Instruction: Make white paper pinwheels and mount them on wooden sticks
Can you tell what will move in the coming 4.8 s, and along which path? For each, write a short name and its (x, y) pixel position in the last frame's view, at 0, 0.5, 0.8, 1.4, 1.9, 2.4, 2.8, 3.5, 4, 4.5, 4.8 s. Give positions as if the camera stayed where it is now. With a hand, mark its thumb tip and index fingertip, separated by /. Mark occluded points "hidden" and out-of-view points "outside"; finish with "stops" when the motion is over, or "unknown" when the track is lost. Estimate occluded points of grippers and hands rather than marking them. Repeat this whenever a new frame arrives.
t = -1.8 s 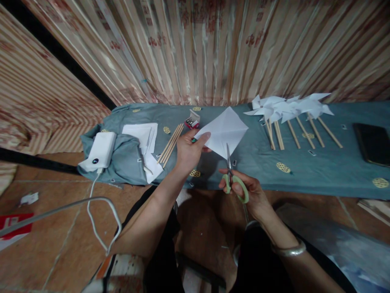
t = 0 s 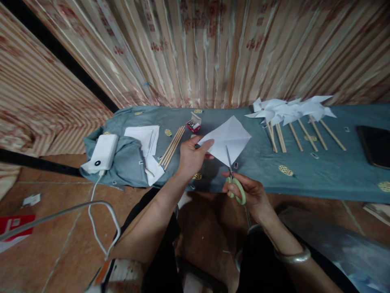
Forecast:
white paper square: (230, 139) (229, 140) (230, 141) (229, 141) (230, 142) (218, 136) (232, 164) (243, 156) (236, 154) (225, 140) (214, 133)
green-handled scissors: (232, 177) (232, 176) (232, 176) (231, 176) (231, 176) (238, 182) (274, 163) (264, 158) (262, 160) (245, 173) (235, 182)
left hand: (216, 139)/(212, 142) (216, 140)/(212, 143) (216, 141)/(213, 144) (216, 141)/(213, 144) (216, 141)/(213, 143) (205, 137)/(204, 137) (222, 159)/(218, 161) (243, 163)/(236, 156) (238, 160)/(232, 157) (227, 144)/(222, 147) (216, 137)/(211, 136)
right hand: (226, 186)/(222, 176) (226, 185)/(222, 177) (226, 185)/(222, 176) (226, 184)/(222, 177) (225, 184)/(221, 178) (232, 190)/(228, 182) (256, 169)/(258, 159) (246, 165)/(252, 158) (245, 166)/(249, 158) (238, 175)/(233, 171) (230, 191)/(223, 184)

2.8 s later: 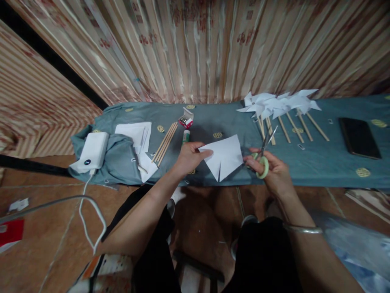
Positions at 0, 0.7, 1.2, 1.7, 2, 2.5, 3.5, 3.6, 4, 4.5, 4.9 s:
white paper square: (223, 157) (233, 149) (227, 148) (216, 134) (205, 127) (213, 133) (213, 134) (213, 133) (211, 133) (215, 138) (217, 139)
green-handled scissors: (262, 155) (253, 151) (251, 152) (236, 165) (226, 175) stops
left hand: (214, 153)/(210, 155) (233, 155)/(227, 149) (229, 153)/(223, 151) (217, 138)/(213, 141) (207, 131)/(203, 131) (214, 137)/(209, 137) (213, 138)/(209, 138) (213, 138)/(209, 138) (212, 140)/(209, 137) (216, 146)/(213, 144) (216, 147)/(214, 144)
right hand: (245, 161)/(248, 152) (236, 157)/(243, 151) (235, 158)/(239, 151) (228, 167)/(224, 164) (221, 183)/(215, 177) (221, 185)/(215, 178) (220, 186)/(216, 179) (219, 186)/(216, 179) (219, 186)/(216, 179) (219, 183)/(217, 177) (219, 183)/(217, 177)

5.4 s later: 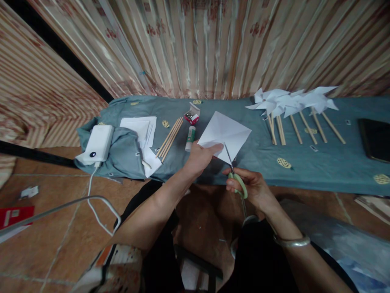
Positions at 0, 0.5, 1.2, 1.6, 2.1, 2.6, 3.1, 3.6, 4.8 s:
white paper square: (224, 136) (225, 137) (225, 137) (224, 137) (219, 132) (228, 140) (237, 156) (250, 146) (226, 129)
green-handled scissors: (233, 173) (234, 173) (233, 172) (233, 171) (234, 179) (274, 160) (270, 158) (278, 154) (239, 174)
left hand: (224, 145)/(221, 143) (224, 146)/(220, 144) (224, 147)/(220, 144) (223, 147)/(220, 145) (219, 142)/(216, 140) (224, 147)/(222, 142) (233, 161)/(232, 159) (248, 162)/(242, 163) (226, 137)/(224, 141)
right hand: (225, 181)/(223, 175) (225, 181)/(223, 176) (224, 181)/(223, 175) (224, 181)/(224, 175) (227, 187)/(225, 184) (262, 163)/(259, 158) (253, 164)/(256, 157) (258, 156)/(265, 154) (236, 181)/(227, 177)

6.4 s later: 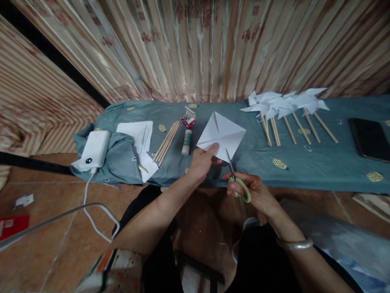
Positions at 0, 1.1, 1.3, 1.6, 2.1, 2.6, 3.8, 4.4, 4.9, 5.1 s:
white paper square: (221, 137) (224, 139) (224, 139) (225, 140) (225, 141) (226, 142) (211, 136) (232, 163) (230, 143) (227, 140)
green-handled scissors: (235, 177) (235, 175) (234, 176) (235, 175) (235, 175) (235, 176) (242, 180) (262, 162) (254, 151) (250, 151)
left hand: (219, 144)/(220, 147) (223, 145)/(223, 151) (223, 146)/(223, 151) (225, 148)/(224, 153) (226, 147)/(224, 153) (225, 148)/(224, 153) (211, 142)/(212, 142) (228, 164)/(225, 167) (238, 153)/(233, 152) (233, 150)/(229, 145)
right hand: (227, 184)/(224, 181) (226, 182)/(225, 180) (227, 182)/(225, 180) (227, 182)/(225, 179) (226, 181)/(227, 180) (225, 183)/(226, 180) (237, 186)/(234, 186) (247, 165)/(246, 160) (238, 151)/(242, 149) (235, 149)/(237, 151)

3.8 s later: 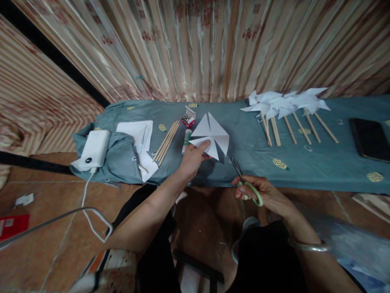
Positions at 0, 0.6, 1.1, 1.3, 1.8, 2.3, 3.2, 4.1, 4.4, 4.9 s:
white paper square: (211, 136) (232, 163) (230, 143) (227, 140) (214, 132) (217, 136) stops
green-handled scissors: (243, 180) (262, 162) (254, 151) (250, 151) (232, 172) stops
left hand: (212, 142)/(212, 142) (228, 164)/(225, 167) (239, 153)/(233, 152) (233, 150)/(229, 145) (217, 143)/(214, 145) (220, 147)/(216, 151) (220, 147)/(216, 153) (221, 149)/(217, 154) stops
right hand: (237, 186)/(234, 186) (248, 165)/(247, 160) (238, 151)/(242, 149) (235, 149)/(237, 151) (226, 178)/(221, 179) (225, 176)/(220, 179) (223, 177)/(220, 179) stops

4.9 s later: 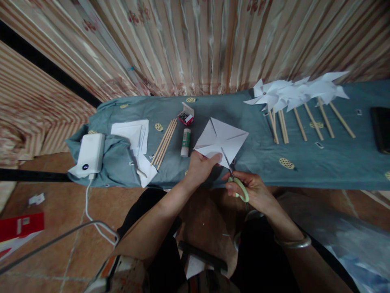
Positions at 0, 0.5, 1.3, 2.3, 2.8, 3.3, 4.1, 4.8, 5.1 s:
white paper square: (220, 141) (220, 141) (220, 141) (220, 142) (220, 143) (218, 141) (221, 149) stops
green-handled scissors: (233, 177) (233, 176) (233, 176) (232, 176) (233, 176) (238, 189) (253, 155) (261, 149) (262, 150)
left hand: (224, 154)/(220, 159) (224, 154)/(220, 158) (224, 154)/(219, 161) (224, 155)/(219, 160) (224, 155)/(219, 159) (221, 154)/(218, 155) (222, 161)/(215, 149) (191, 151)/(184, 135) (186, 149)/(183, 134)
right hand: (223, 187)/(224, 183) (223, 186)/(223, 183) (223, 185)/(223, 183) (223, 184)/(224, 183) (222, 185)/(224, 184) (227, 198)/(229, 195) (250, 160)/(259, 153) (262, 154)/(269, 150) (262, 154)/(268, 152)

